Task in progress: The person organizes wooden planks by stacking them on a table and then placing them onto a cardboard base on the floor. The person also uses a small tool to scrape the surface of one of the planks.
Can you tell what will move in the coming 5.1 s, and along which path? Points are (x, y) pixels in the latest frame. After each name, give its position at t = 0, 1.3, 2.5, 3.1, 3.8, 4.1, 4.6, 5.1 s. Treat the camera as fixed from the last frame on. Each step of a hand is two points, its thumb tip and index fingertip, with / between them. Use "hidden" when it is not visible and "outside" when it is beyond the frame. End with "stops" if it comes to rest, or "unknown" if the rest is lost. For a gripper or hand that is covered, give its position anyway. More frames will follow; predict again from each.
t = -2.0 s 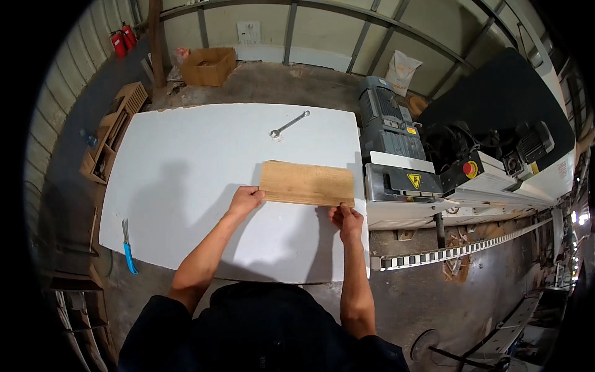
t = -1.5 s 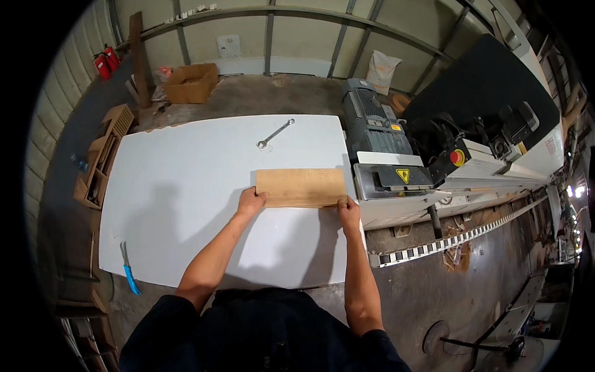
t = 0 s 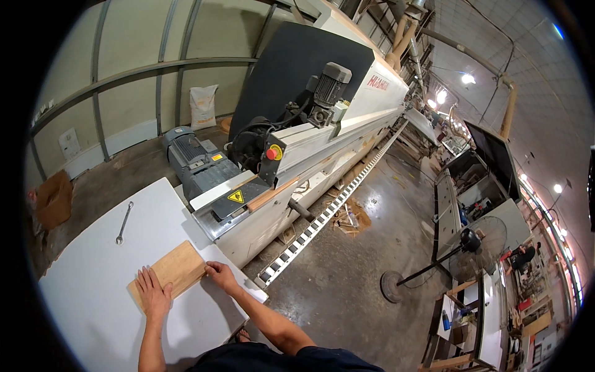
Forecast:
light wooden plank: hidden (209, 234) (168, 275) (170, 272) (170, 276) stops
light wooden plank: hidden hidden hidden hidden hidden (276, 190) (257, 203) (220, 217)
left hand: (168, 287)/(148, 271) (189, 271)/(189, 270) (146, 303)/(149, 301) (149, 300)/(152, 301) (147, 302)/(147, 301) (146, 303)/(148, 302) (144, 307)/(144, 303) (153, 304)/(145, 297)
right hand: (205, 267)/(206, 264) (203, 260)/(202, 265) (210, 263)/(208, 261) (210, 261)/(210, 264) (212, 266)/(211, 263) (225, 251)/(223, 256) (244, 220)/(240, 232) (217, 234)/(220, 240)

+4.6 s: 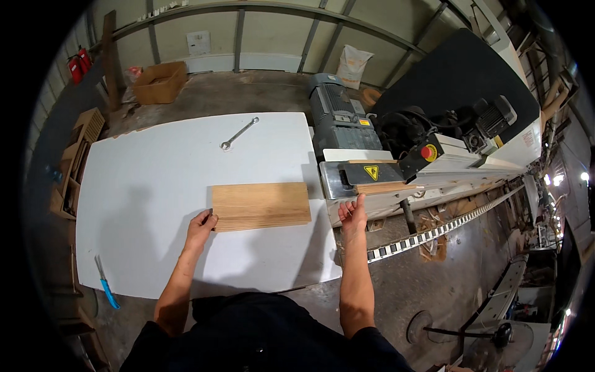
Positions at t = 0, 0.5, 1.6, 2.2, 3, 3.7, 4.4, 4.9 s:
stack of wooden planks: (261, 209) (261, 209) (261, 209) (261, 209) (264, 209) (266, 207) (232, 228) (232, 228)
light wooden plank: (386, 187) (346, 179) (255, 199) (258, 198) stops
light wooden plank: hidden hidden hidden hidden hidden hidden (391, 188) (357, 189)
left hand: (216, 217)/(217, 213) (230, 221)/(226, 210) (219, 212)/(216, 202) (289, 253)/(284, 222) (223, 206)/(223, 204) (222, 205)/(218, 201) (205, 211)/(195, 202) (252, 222)/(248, 206)
right hand: (364, 194)/(352, 202) (333, 193)/(331, 199) (314, 212)/(316, 218) (312, 216)/(311, 220) (306, 206)/(303, 209) (319, 206)/(312, 210) (376, 187)/(370, 196) (340, 202)/(337, 203)

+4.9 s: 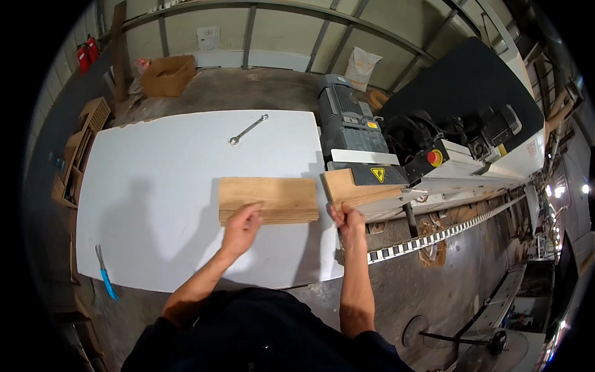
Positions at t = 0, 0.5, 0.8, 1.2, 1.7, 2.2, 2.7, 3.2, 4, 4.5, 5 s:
light wooden plank: (361, 190) (309, 210) (290, 188) (264, 177) (272, 182) (271, 183) (265, 181) (259, 181) (255, 199) (250, 211) (264, 199)
left hand: (257, 218)/(254, 202) (274, 219)/(275, 211) (227, 191)/(233, 174) (182, 174)/(191, 158) (184, 188)/(188, 169) (180, 191)/(187, 173) (178, 192)/(187, 177) (179, 192)/(182, 180) (183, 211)/(176, 197) (203, 204)/(207, 202) (227, 193)/(227, 192)
right hand: (344, 203)/(341, 203) (302, 237)/(300, 241) (365, 202)/(361, 202) (352, 202)/(351, 196) (347, 196)/(348, 189) (360, 182)/(365, 164) (362, 180)/(368, 158) (363, 182)/(372, 157) (356, 211)/(370, 192) (295, 221)/(295, 226) (317, 200)/(312, 206)

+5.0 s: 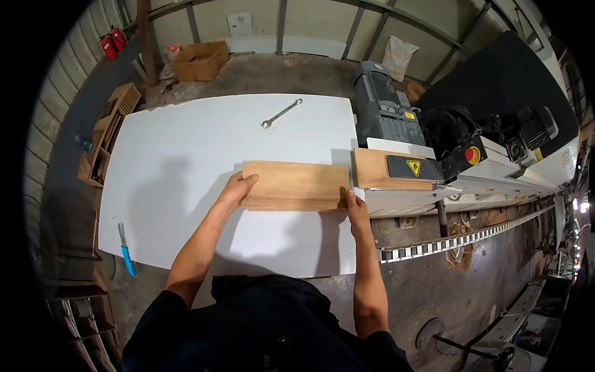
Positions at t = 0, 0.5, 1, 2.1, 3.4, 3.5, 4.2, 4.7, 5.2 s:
stack of wooden planks: (297, 193) (285, 224) (284, 261) (278, 229) (277, 220) (277, 219) (278, 218) (321, 298) outside
left hand: (257, 177)/(258, 175) (254, 207)/(253, 202) (255, 242)/(257, 233) (245, 229)/(238, 186) (248, 232)/(241, 191) (246, 232)/(240, 191) (236, 233)/(234, 195) (242, 251)/(261, 220) (304, 354)/(335, 357)
right hand: (349, 189)/(344, 195) (333, 237)/(332, 247) (329, 276)/(329, 278) (316, 260)/(341, 228) (321, 261)/(344, 237) (321, 262)/(347, 238) (315, 259)/(339, 235) (308, 312)/(338, 298) outside

